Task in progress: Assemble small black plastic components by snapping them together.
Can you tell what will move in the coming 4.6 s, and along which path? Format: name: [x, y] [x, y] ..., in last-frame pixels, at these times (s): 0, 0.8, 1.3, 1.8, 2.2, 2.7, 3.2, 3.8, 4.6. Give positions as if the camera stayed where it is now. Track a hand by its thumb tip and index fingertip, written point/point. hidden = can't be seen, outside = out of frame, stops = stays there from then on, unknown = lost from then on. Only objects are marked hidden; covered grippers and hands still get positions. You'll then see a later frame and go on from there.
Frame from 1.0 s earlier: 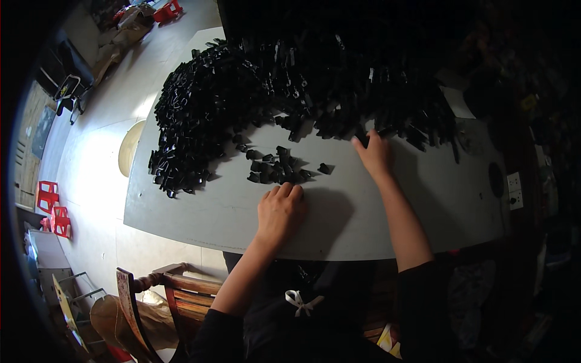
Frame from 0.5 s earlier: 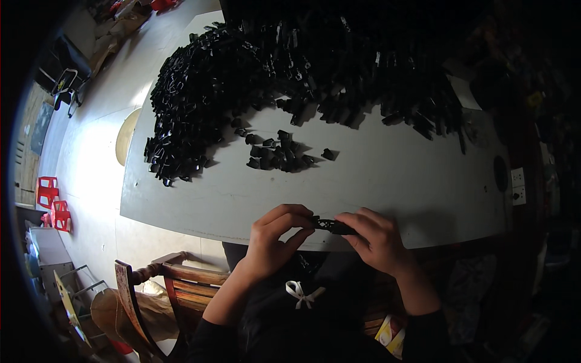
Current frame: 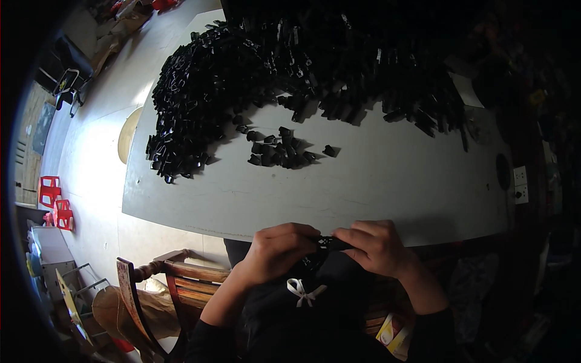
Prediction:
bunch of long black plastic clips: [339, 107] [337, 106] [331, 157] [333, 163] stops
long black plastic clip: hidden hidden hidden [346, 195] [342, 198] [338, 246] [333, 257] [325, 271] [316, 261]
small black plastic cap: hidden hidden hidden hidden hidden [304, 243] [307, 255] [314, 269] hidden
cluster of small black plastic caps: hidden [285, 157] [278, 178] [272, 198] stops
left hand: [308, 248]/[310, 245] [299, 176]/[302, 158] [295, 210]/[302, 199] [289, 224]/[296, 210] [295, 223]/[300, 210] [308, 253]/[307, 236] [316, 264]/[314, 247] [314, 279]/[311, 266] [314, 262]/[325, 253]
right hand: [344, 250]/[337, 233] [339, 115]/[345, 103] [324, 169]/[325, 157] [335, 198]/[338, 184] [337, 203]/[342, 187] [350, 253]/[340, 234] [349, 268]/[338, 248] [344, 281]/[330, 266] [330, 276]/[327, 260]

